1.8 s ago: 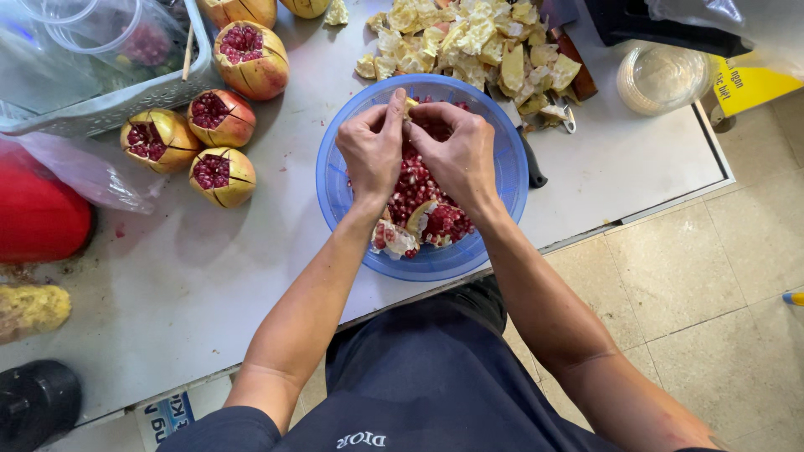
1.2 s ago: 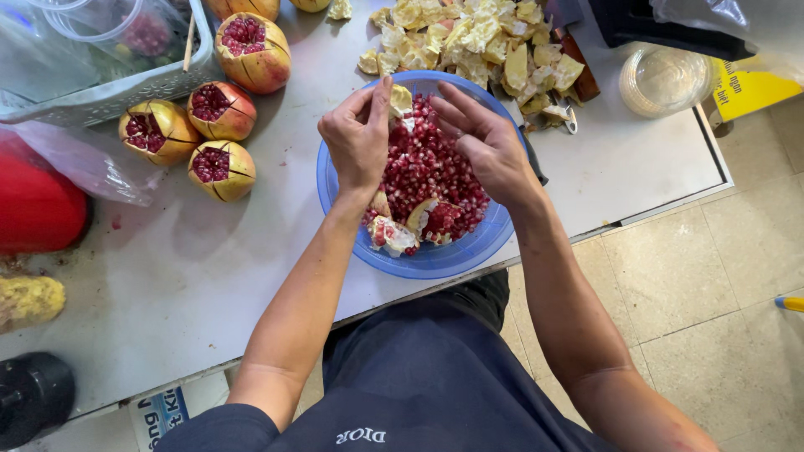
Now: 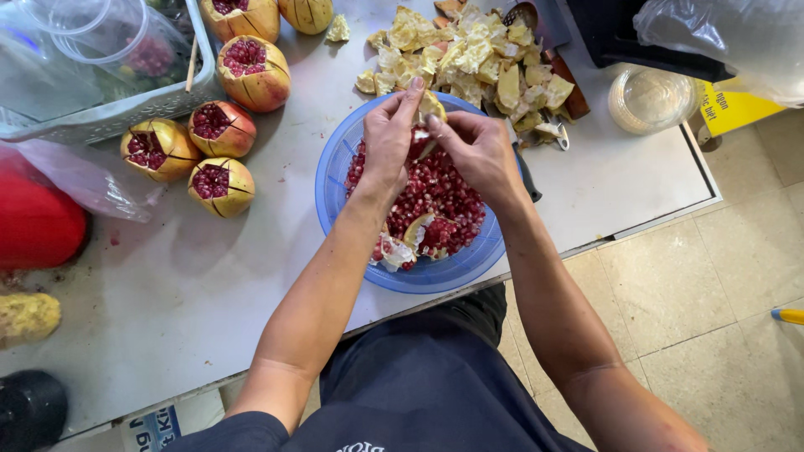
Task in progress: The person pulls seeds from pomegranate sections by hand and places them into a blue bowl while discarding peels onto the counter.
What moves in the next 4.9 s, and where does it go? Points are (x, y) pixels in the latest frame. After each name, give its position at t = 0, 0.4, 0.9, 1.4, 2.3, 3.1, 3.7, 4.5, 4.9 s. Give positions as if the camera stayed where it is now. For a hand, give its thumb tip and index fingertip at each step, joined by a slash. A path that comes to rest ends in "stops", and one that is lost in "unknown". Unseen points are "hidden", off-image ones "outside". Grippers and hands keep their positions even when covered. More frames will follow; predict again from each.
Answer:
pomegranate section with pale yellow rind: (420, 132) (433, 124) (435, 135) (409, 129) (398, 130) (412, 134) (408, 130) (407, 138) (407, 138)
large yellow peel piece: (431, 107) (453, 102) (466, 97) hidden hidden hidden hidden hidden hidden
left hand: (417, 83)/(429, 96) (443, 130)/(447, 111) (434, 136)/(445, 116) (387, 103)/(421, 123) (382, 93)/(407, 126) (388, 95)/(413, 140) (386, 97)/(424, 119) (384, 101)/(431, 130) (379, 104)/(409, 138)
right hand: (432, 122)/(427, 126) (460, 107)/(445, 119) (486, 92)/(469, 103) (430, 135)/(431, 119) (478, 99)/(466, 102) (426, 123)/(419, 126) (446, 121)/(444, 110) (491, 92)/(494, 78) (413, 140)/(415, 134)

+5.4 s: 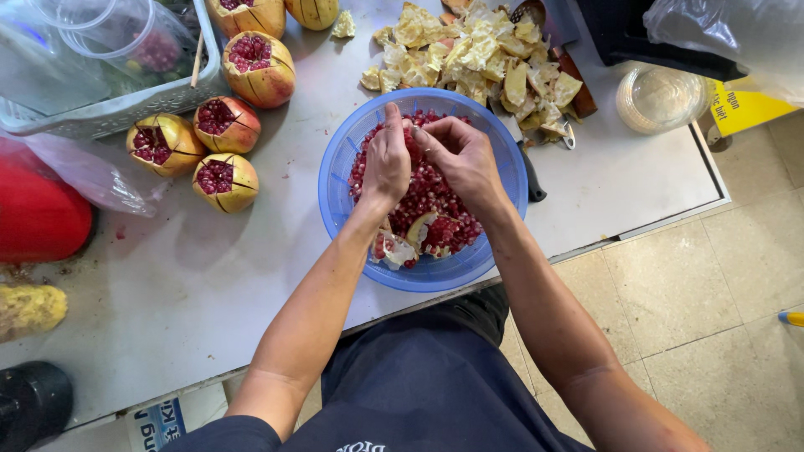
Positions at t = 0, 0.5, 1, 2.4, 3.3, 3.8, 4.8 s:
pomegranate section with pale yellow rind: (411, 134) (413, 138) (415, 134) (427, 128) stops
left hand: (387, 106)/(416, 145) (385, 108)/(408, 162) (403, 106)/(408, 142) (417, 126)/(425, 110) (423, 137)/(421, 106) (433, 145)/(432, 118) (426, 140)/(425, 113)
right hand: (419, 132)/(416, 136) (422, 128)/(416, 142) (427, 124)/(419, 132) (449, 115)/(438, 109) (443, 119)/(439, 109) (442, 117)/(436, 111) (449, 114)/(436, 117)

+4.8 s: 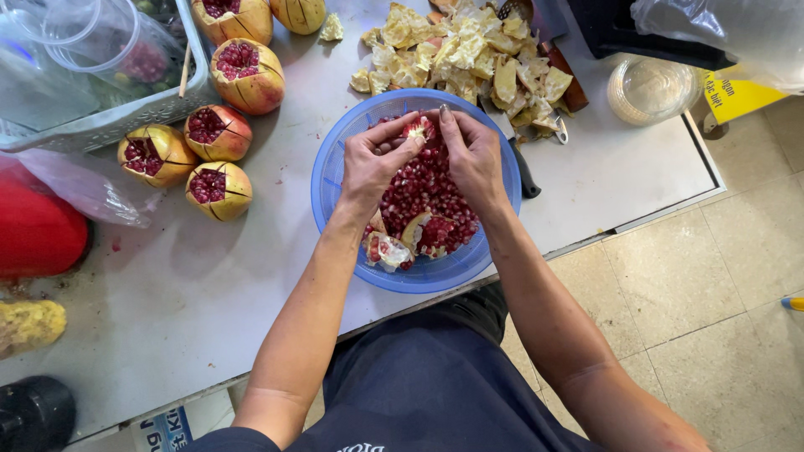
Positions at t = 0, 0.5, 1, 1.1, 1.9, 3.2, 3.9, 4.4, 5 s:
right hand: (439, 115)/(427, 118) (435, 119)/(426, 125) (430, 125)/(424, 121) (433, 121)/(424, 120) (436, 120)/(426, 108) (436, 119)/(426, 109) (435, 123)/(428, 111) (442, 118)/(429, 115) (455, 115)/(438, 116)

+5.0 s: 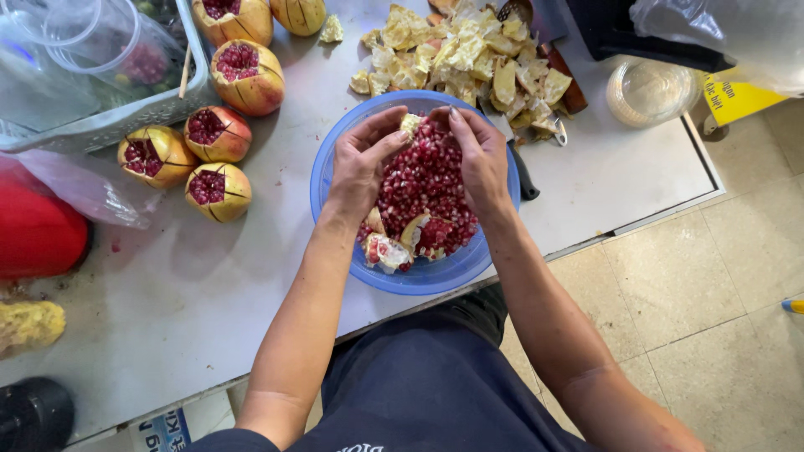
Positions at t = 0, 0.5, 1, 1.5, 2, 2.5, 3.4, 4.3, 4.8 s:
pomegranate section with pale yellow rind: (411, 124) (429, 115) (423, 118) (435, 125) (522, 33) hidden hidden hidden hidden
metal slotted spoon: (514, 13) (514, 13) (514, 13) (514, 13) (514, 13) (514, 13) (530, 5) outside (79, 7)
left hand: (403, 138)/(404, 112) (415, 120)/(422, 98) (411, 119)/(417, 103) (423, 121)/(434, 110) (528, 40)/(519, 1) (443, 75)/(450, 58) (439, 93)/(446, 82) (396, 50)/(383, 50) (162, 74)/(187, 92)
right hand: (454, 117)/(437, 118) (457, 114)/(446, 108) (471, 155)/(467, 146) (466, 152)/(466, 152) (541, 56)/(543, 37) (468, 155)/(463, 141) (540, 12)/outside outside (310, 83)/(302, 68)

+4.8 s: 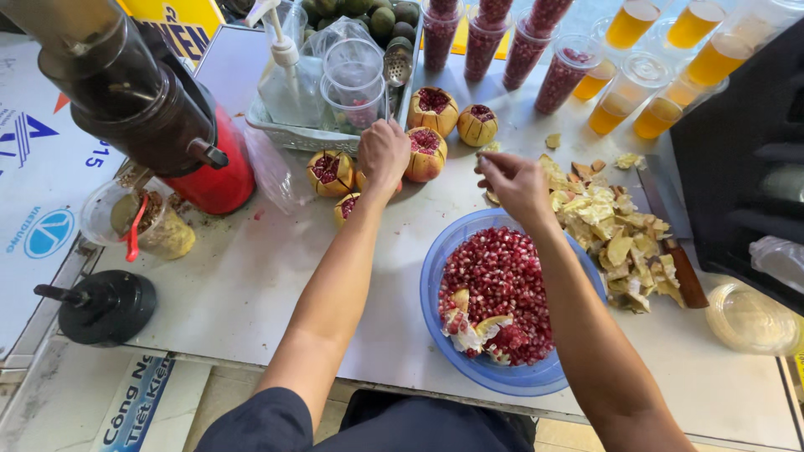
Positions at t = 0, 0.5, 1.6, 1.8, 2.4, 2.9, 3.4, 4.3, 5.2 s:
pomegranate section with orange-yellow rind: (459, 301) (459, 301) hidden hidden (478, 279) (521, 242) (512, 234) stops
metal slotted spoon: (397, 67) (394, 104) hidden hidden hidden (402, 99) stops
left hand: (390, 116)/(392, 132) (414, 126)/(398, 129) (470, 186)/(470, 188) (475, 191)/(473, 193) (486, 201)/(485, 198) (515, 244)/(514, 237) (514, 205)/(498, 233) (511, 208)/(502, 229) (521, 229)/(519, 226)
right hand: (483, 162)/(480, 152) (486, 236)/(487, 227) (466, 305)/(450, 278) (466, 305)/(443, 279) (480, 280)/(477, 255) (547, 240)/(527, 245) (526, 234)/(521, 231) (516, 242)/(515, 233) (541, 230)/(530, 233)

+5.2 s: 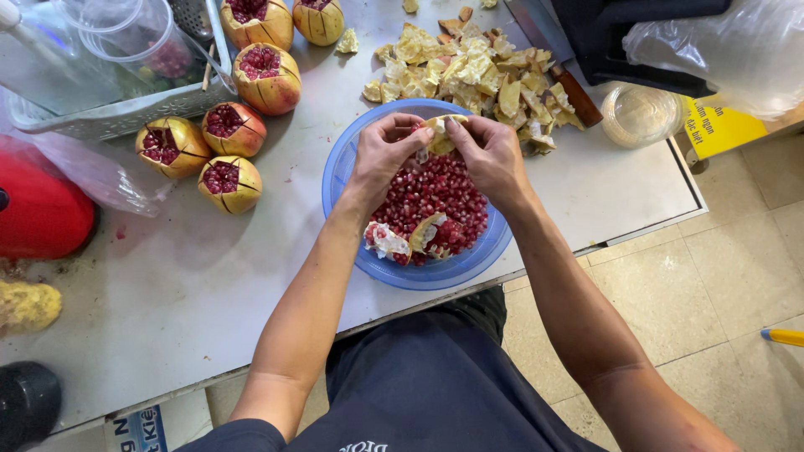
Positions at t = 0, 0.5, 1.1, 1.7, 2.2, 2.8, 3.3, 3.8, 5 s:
pomegranate section with orange-yellow rind: (423, 136) (405, 134) (409, 131) (408, 132) (412, 136) (395, 133) (399, 135) (405, 134) (422, 135)
yellow peel piece with white pith: (445, 131) (537, 87) hidden hidden hidden hidden hidden hidden hidden
left hand: (427, 130)/(425, 125) (393, 112)/(416, 120) (391, 94)/(410, 135) (415, 100)/(414, 140) (399, 94)/(405, 141) (413, 106)/(409, 138) (388, 97)/(410, 131) (432, 142)/(431, 149) (410, 124)/(422, 129)
right hand: (449, 122)/(439, 129) (538, 81)/(534, 73) (417, 150)/(416, 133) (427, 138)/(420, 133) (417, 149)/(418, 131) (422, 148)/(421, 127) (417, 152)/(418, 123) (434, 134)/(431, 131) (440, 133)/(441, 127)

